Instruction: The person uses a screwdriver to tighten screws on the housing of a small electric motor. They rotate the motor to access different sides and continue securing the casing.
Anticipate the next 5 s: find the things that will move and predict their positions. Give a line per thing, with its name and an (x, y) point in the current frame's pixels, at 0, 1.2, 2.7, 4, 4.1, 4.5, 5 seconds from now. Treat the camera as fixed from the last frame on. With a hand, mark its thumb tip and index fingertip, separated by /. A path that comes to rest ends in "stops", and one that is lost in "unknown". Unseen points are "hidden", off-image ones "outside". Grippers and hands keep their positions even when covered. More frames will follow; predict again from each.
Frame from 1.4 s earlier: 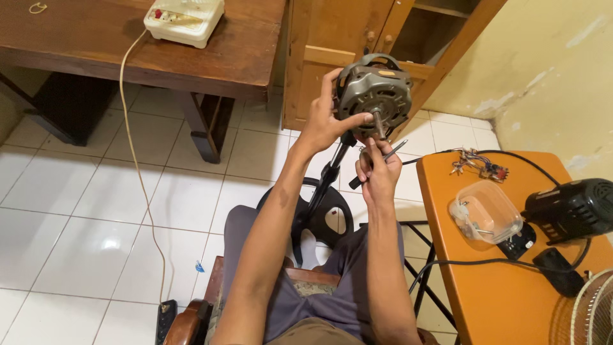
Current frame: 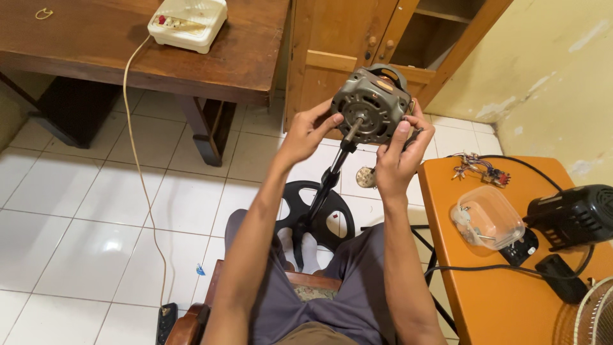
black-handled screwdriver: (410, 137) (405, 137) (415, 129) (366, 167) (366, 167) (371, 167) (372, 164)
left hand: (342, 119)/(343, 96) (354, 141)/(342, 132) (358, 143)/(334, 81) (379, 112)/(348, 67) (380, 111)/(348, 66) (387, 114)/(350, 69) (387, 117)/(350, 71)
right hand: (405, 123)/(404, 120) (397, 124)/(398, 121) (408, 117)/(405, 113) (366, 143)/(362, 145) (367, 143)/(364, 147) stops

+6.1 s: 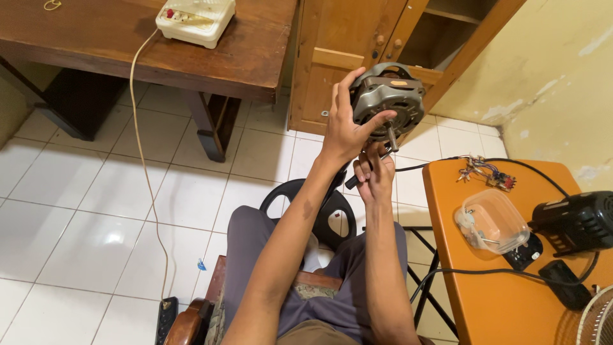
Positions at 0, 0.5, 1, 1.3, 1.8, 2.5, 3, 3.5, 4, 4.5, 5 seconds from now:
left hand: (394, 115)/(359, 69) (393, 115)/(360, 68) (394, 115)/(361, 67) (388, 114)/(370, 66) (388, 111)/(369, 70) (388, 112)/(368, 72) (388, 112)/(369, 72) (389, 114)/(371, 71) stops

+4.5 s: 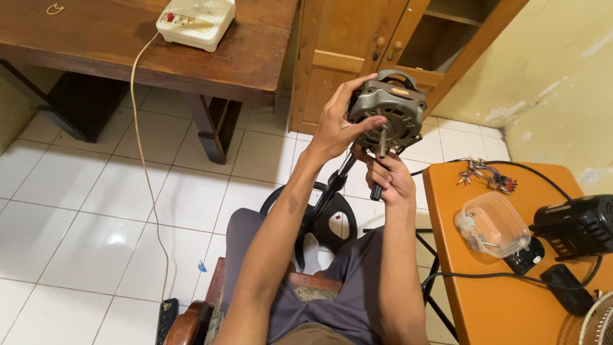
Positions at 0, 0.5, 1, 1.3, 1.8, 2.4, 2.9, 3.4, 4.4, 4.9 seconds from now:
black-handled screwdriver: (379, 173) (374, 176) (375, 176) (376, 177) (373, 176) (372, 175) (362, 171) stops
right hand: (380, 153)/(378, 151) (378, 153)/(379, 160) (377, 153)/(379, 160) (376, 153)/(374, 157) (380, 152)/(368, 154) (364, 167)/(364, 164) (359, 166)/(367, 159) (364, 163)/(367, 159) stops

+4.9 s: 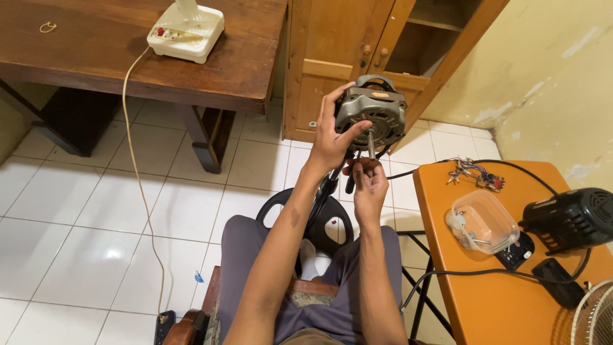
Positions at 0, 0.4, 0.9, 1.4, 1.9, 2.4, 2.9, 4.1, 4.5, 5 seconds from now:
right hand: (357, 164)/(356, 164) (355, 164)/(355, 164) (355, 162)/(355, 160) (353, 164)/(351, 160) (346, 170)/(358, 164) (345, 174)/(357, 165) (344, 172)/(356, 164) (348, 177)/(351, 172) (347, 177)/(351, 175) (349, 175)/(352, 169)

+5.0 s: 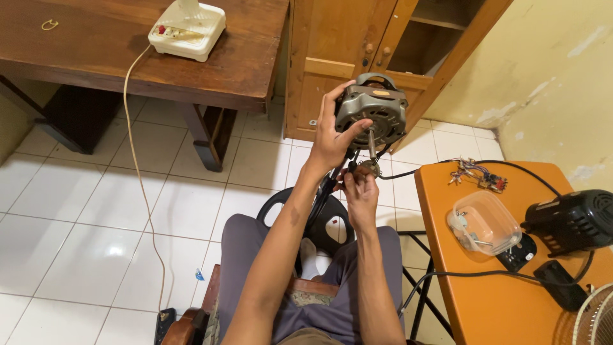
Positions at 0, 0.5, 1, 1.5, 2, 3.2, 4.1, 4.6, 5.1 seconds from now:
left hand: (371, 122)/(351, 82) (359, 140)/(345, 84) (358, 142)/(344, 86) (353, 141)/(342, 85) (357, 155)/(343, 84) (354, 158)/(343, 89) stops

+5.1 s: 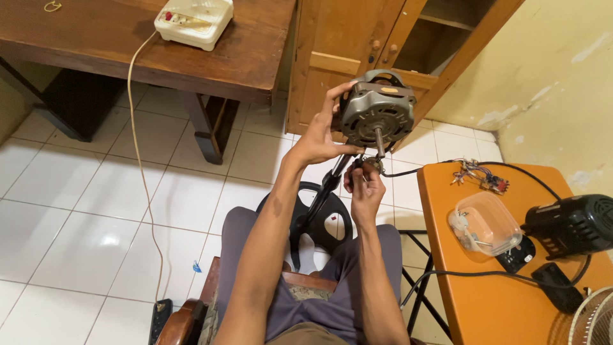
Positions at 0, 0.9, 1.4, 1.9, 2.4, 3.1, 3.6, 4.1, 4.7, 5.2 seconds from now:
grey electric fan motor on a black stand: (376, 108) (380, 108) (378, 107) (385, 103) (382, 97) (384, 103) (395, 109) stops
black-handled screwdriver: (355, 167) (358, 165) (359, 166) (461, 158) (437, 110) (456, 133) (554, 218) (515, 231) (519, 228) (534, 219)
left hand: (365, 155)/(352, 84) (367, 153)/(354, 84) (367, 153)/(355, 83) (388, 127)/(364, 60) (380, 89)/(372, 63) (375, 88)/(361, 62) (513, 227)/(518, 213) (473, 236)/(471, 229) (464, 234)/(466, 228) (501, 206)/(505, 203)
right hand: (358, 169)/(354, 167) (363, 168)/(356, 166) (363, 167)/(357, 167) (448, 154)/(437, 150) (424, 93)/(412, 81) (449, 111)/(438, 97) (533, 207)/(532, 203) (510, 236)/(506, 227) (513, 231)/(510, 224) (509, 209)/(502, 210)

